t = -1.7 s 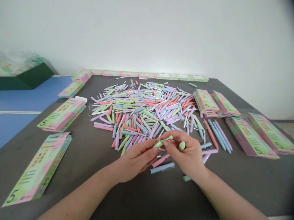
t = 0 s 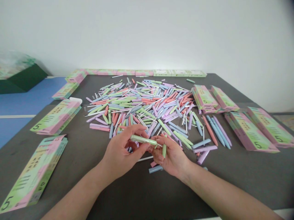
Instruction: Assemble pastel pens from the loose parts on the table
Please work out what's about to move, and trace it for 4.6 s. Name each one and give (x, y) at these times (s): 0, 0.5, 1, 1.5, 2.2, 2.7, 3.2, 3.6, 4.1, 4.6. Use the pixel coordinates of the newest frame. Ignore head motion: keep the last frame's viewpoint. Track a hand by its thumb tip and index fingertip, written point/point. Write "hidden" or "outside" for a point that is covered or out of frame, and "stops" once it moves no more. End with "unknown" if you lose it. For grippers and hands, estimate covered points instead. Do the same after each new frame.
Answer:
green pen upper barrel with clip: (144, 141) (129, 136) (143, 142) (133, 139) (133, 145) (133, 145) (133, 146) stops
green tapered pen lower barrel: (164, 151) (166, 152) (163, 150) (172, 141) (178, 145) (178, 145) (178, 145) (171, 148) (172, 144) (174, 146)
small green pen plunger: (158, 145) (156, 142) (158, 138) (160, 135) (159, 140) (158, 142) (158, 142) (159, 143) (156, 143) (155, 143)
left hand: (148, 144)/(146, 131) (135, 133)/(127, 125) (154, 149)/(158, 143) (148, 143)/(150, 142) (148, 144)/(150, 145) (149, 145)/(151, 147) (150, 145)/(151, 147) (151, 146)/(153, 145) stops
right hand: (156, 139)/(154, 142) (158, 139)/(153, 137) (155, 137)/(154, 136) (163, 130)/(161, 133) (163, 139)/(159, 140) (164, 140)/(159, 140) (164, 141)/(159, 141) (159, 145)/(154, 142) (159, 142)/(159, 142) (157, 144)/(153, 143)

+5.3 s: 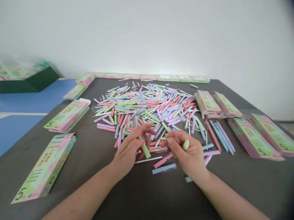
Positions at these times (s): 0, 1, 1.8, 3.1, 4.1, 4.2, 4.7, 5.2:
green pen upper barrel with clip: (144, 147) (148, 139) (153, 140) (148, 131) (147, 131) (147, 131) (148, 131) (157, 144)
green tapered pen lower barrel: (186, 145) (188, 148) (187, 148) (196, 126) hidden hidden (186, 135) (196, 138)
small green pen plunger: (163, 139) (167, 141) (169, 139) hidden hidden hidden hidden hidden
white ink refill: hidden hidden hidden hidden hidden hidden (177, 126) (192, 128)
left hand: (143, 139)/(153, 127) (151, 141)/(147, 136) (156, 144)/(156, 138) (150, 135)/(154, 139) (150, 134)/(151, 134) (150, 134)/(151, 134) (150, 135)/(152, 134) (162, 147)/(164, 146)
right hand: (167, 139)/(165, 138) (169, 142)/(168, 140) (173, 141)/(166, 136) (182, 124)/(178, 129) (169, 147)/(166, 146) (170, 147)/(167, 145) (174, 139)/(175, 139) (179, 134)/(176, 134)

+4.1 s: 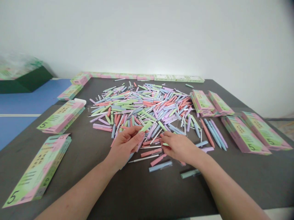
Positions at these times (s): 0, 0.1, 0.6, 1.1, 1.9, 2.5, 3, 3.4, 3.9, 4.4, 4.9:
green pen upper barrel with clip: (143, 130) (142, 130) (144, 130) (153, 142) (154, 142) (151, 138) (151, 139) (152, 139) (152, 142) (153, 144) (153, 145)
green tapered pen lower barrel: hidden hidden (181, 133) (189, 135) (183, 133) (221, 114) (214, 118) (209, 122) (202, 125) (211, 132) (210, 134)
white ink refill: hidden hidden (172, 125) (186, 126) (170, 134) (162, 131) (163, 131) (164, 132) (167, 134) (169, 137) (170, 137)
left hand: (146, 133)/(147, 133) (146, 133)/(147, 133) (146, 134)/(148, 133) (157, 145)/(159, 145) (157, 146)/(161, 144) (152, 142)/(156, 141) (153, 143)/(156, 141) (153, 143)/(156, 142) (155, 145)/(160, 145) (154, 148)/(159, 146) (155, 148)/(159, 148)
right hand: (165, 145)/(163, 145) (166, 145)/(163, 144) (169, 138)/(171, 137) (173, 132)/(171, 132) (174, 130)/(167, 127) (201, 112)/(195, 115) (190, 133)/(190, 135) (189, 134)/(189, 135) (185, 127)/(181, 125) (187, 132)/(185, 127) (185, 133)/(184, 132)

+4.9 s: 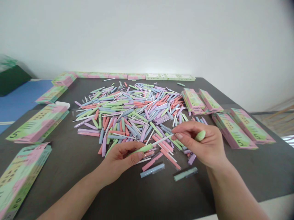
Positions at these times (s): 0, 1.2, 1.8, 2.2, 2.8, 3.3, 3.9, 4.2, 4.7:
green pen upper barrel with clip: (143, 149) (143, 150) (143, 149) (142, 149) (139, 151) stops
green tapered pen lower barrel: (200, 136) (191, 130) (187, 127) (183, 129) (164, 139) (164, 141) (162, 142) stops
right hand: (175, 136)/(174, 134) (187, 127)/(184, 134) (203, 115)/(189, 125) (196, 119)/(183, 126) (166, 139)/(161, 137) (163, 144)/(163, 141) (159, 146)/(159, 143) (159, 143)/(160, 149) (161, 142)/(165, 149)

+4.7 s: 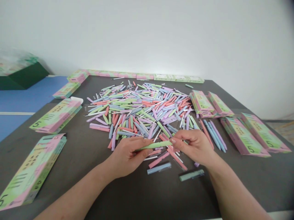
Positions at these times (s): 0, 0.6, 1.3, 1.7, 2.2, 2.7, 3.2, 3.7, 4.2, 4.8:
green pen upper barrel with clip: (147, 147) (147, 147) (148, 145) (147, 144) (146, 138) (147, 136) (146, 134) (156, 119) (203, 124) (206, 125)
green tapered pen lower barrel: (170, 143) (171, 144) (171, 143) (167, 140) (170, 135) (169, 135) (168, 134) (176, 128) (208, 134) (212, 135)
left hand: (151, 150)/(156, 147) (151, 150)/(156, 147) (149, 148)/(155, 144) (147, 147)/(153, 141) (143, 133)/(141, 144) (142, 135)/(145, 137) (142, 136)/(146, 134) (138, 130)/(136, 121) (134, 131)/(136, 124) (133, 132)/(136, 125)
right hand: (170, 140)/(173, 148) (170, 143)/(174, 151) (168, 141)/(170, 150) (166, 141)/(164, 141) (170, 137)/(169, 135) (167, 137)/(167, 137) (166, 136)/(166, 135) (175, 129)/(172, 129) (209, 134)/(208, 139) (211, 137)/(215, 139)

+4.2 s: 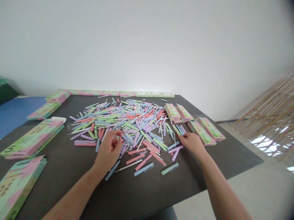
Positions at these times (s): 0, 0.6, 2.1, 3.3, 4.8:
coral pink pen barrel: hidden hidden (133, 153) (123, 137) (120, 143)
left hand: (121, 141)/(122, 135) (120, 142)/(123, 135) (132, 154)/(133, 153) (122, 137)/(122, 137) (118, 135)/(120, 141)
right hand: (181, 136)/(182, 140) (183, 138)/(186, 140) (146, 145)/(147, 148) (153, 134)/(150, 135) (143, 150)/(143, 151)

